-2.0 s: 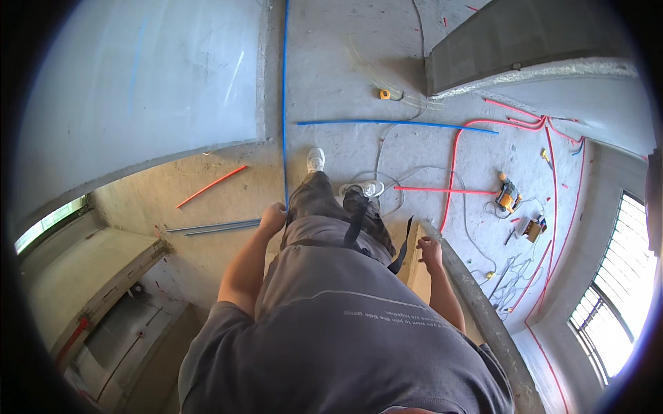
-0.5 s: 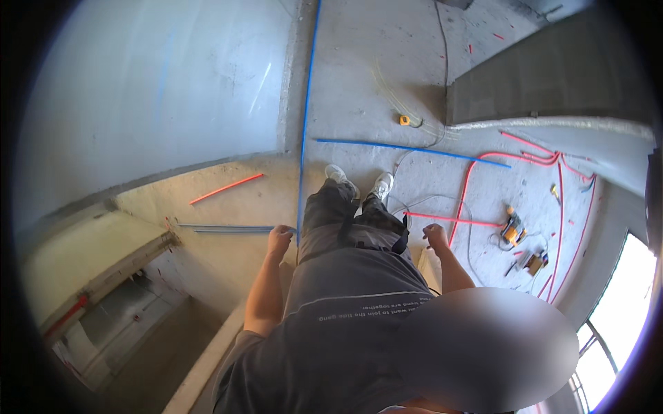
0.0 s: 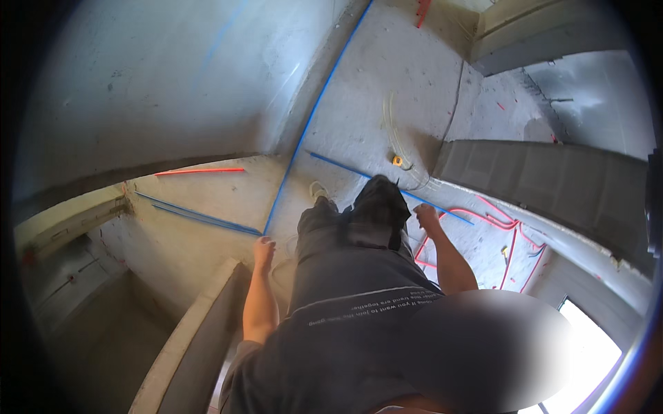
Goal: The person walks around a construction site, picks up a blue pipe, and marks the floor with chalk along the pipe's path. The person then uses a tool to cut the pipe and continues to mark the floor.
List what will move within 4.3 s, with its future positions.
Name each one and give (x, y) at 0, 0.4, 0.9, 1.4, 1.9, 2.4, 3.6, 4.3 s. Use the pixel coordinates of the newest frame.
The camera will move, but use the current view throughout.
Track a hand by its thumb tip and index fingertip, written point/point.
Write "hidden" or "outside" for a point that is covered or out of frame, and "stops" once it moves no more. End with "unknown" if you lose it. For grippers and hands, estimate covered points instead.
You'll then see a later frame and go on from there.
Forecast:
short blue pipe: (363, 174) (363, 174) (363, 174) (363, 174) (363, 174) (363, 174) (385, 186) (388, 187)
yellow chalk piece: hidden hidden (413, 46) (401, 18) (365, 52) (377, 62) (359, 153) (359, 147)
left hand: (273, 243)/(272, 239) (287, 225)/(285, 223) (409, 176)/(405, 179) (480, 117)/(478, 121) (494, 93)/(493, 96) (461, 138)/(460, 138) (401, 193)/(397, 198) (423, 202)/(422, 204)
right hand: (414, 208)/(413, 212) (418, 124)/(418, 127) (415, 49)/(417, 47) (395, 22)/(395, 22) (368, 50)/(364, 50) (377, 62)/(377, 59) (361, 152)/(359, 152) (361, 146)/(358, 146)

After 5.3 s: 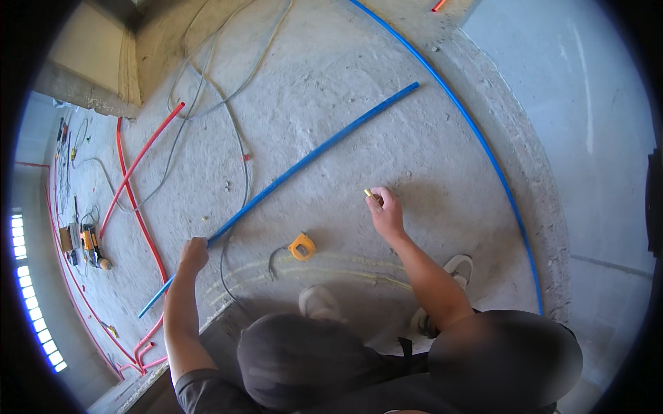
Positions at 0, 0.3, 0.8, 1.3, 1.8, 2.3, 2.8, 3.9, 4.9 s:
short blue pipe: (280, 180) (284, 176) (296, 165) (297, 162) (300, 161) (286, 175) (295, 164) (298, 157) (285, 174)

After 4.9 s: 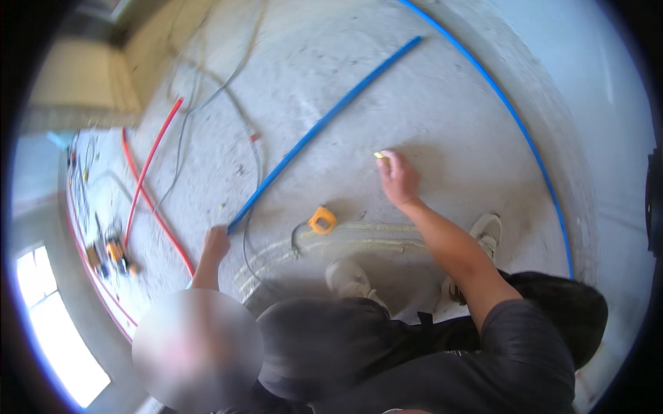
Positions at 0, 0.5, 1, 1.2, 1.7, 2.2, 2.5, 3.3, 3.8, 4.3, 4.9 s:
short blue pipe: (296, 149) (275, 180) (279, 177) (277, 178) (277, 179) (283, 174) (286, 171) (295, 155) (305, 131) (299, 123) (298, 119)
yellow chalk piece: (378, 155) (312, 174) (279, 190) (276, 192) (268, 200) (270, 193) (306, 161) (261, 199) (351, 139) (521, 165) (520, 166)
right hand: (381, 160)/(385, 153) (315, 177)/(317, 170) (281, 193)/(285, 189) (279, 194)/(283, 191) (271, 200)/(276, 197) (274, 192)/(279, 191) (304, 165)/(309, 166) (268, 206)/(269, 204) (355, 144)/(361, 143) (519, 166)/(518, 170) (519, 168)/(519, 172)

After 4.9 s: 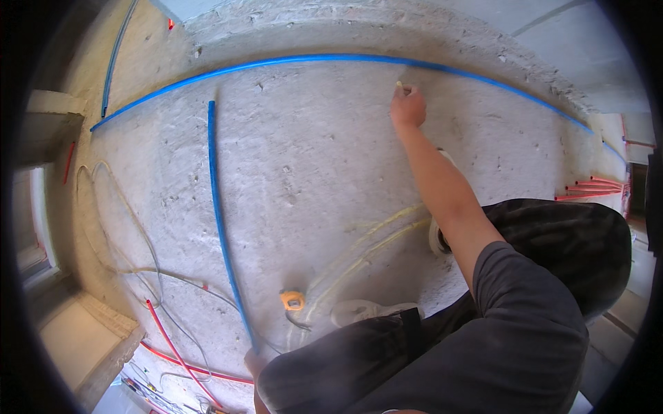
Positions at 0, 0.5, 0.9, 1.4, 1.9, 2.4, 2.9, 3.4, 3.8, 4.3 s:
short blue pipe: (222, 233) (223, 234) (222, 234) (224, 233) (224, 234) (224, 233) (225, 233) (233, 242) (239, 254) (243, 258)
yellow chalk piece: (399, 85) (400, 83) (388, 85) (386, 89) (370, 86) (350, 95) (335, 98) (312, 119) (302, 133) (280, 162)
right hand: (399, 88)/(404, 90) (400, 85)/(404, 88) (389, 88)/(393, 90) (387, 92)/(392, 94) (374, 89)/(379, 91) (357, 97)/(360, 97) (348, 98)/(351, 98) (322, 117)/(323, 115) (307, 135)/(307, 131) (284, 166)/(284, 160)

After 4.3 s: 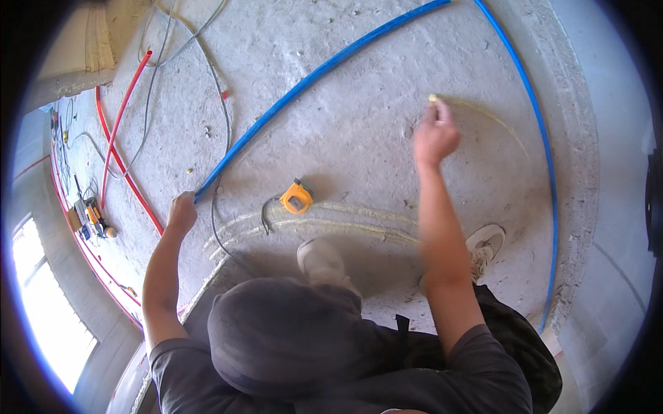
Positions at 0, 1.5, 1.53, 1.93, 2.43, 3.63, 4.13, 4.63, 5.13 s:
short blue pipe: (275, 109) (259, 134) (259, 135) (253, 142) (255, 141) (282, 70) (270, 66) stops
yellow chalk piece: (433, 98) (301, 116) (292, 120) (287, 125) (235, 168) (487, 122) (501, 131) (438, 97) (520, 151)
right hand: (433, 106)/(436, 102) (305, 120)/(306, 114) (297, 123)/(297, 118) (291, 129)/(294, 127) (238, 171)/(242, 170) (489, 131)/(488, 132) (501, 137)/(501, 138) (440, 104)/(437, 107) (521, 156)/(517, 157)

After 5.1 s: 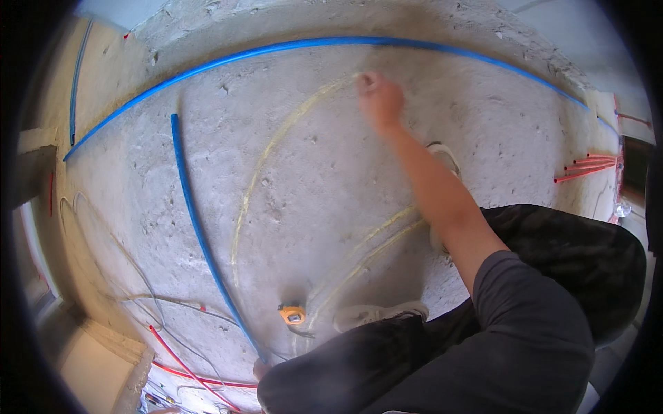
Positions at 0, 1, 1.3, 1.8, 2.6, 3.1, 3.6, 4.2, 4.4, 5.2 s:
short blue pipe: (205, 248) hidden hidden hidden (201, 248) (204, 244) (214, 245) (233, 263) (238, 267) (249, 296)
yellow chalk piece: (356, 77) (339, 87) (376, 77) (398, 74) (349, 82) (345, 84) (319, 98) (263, 167) (244, 215) (240, 289)
right hand: (360, 80)/(362, 82) (343, 94)/(348, 91) (376, 78)/(381, 79) (396, 75)/(399, 78) (354, 85)/(356, 87) (346, 87)/(349, 88) (321, 102)/(324, 102) (265, 169)/(270, 163) (247, 215)/(250, 212) (243, 293)/(246, 288)

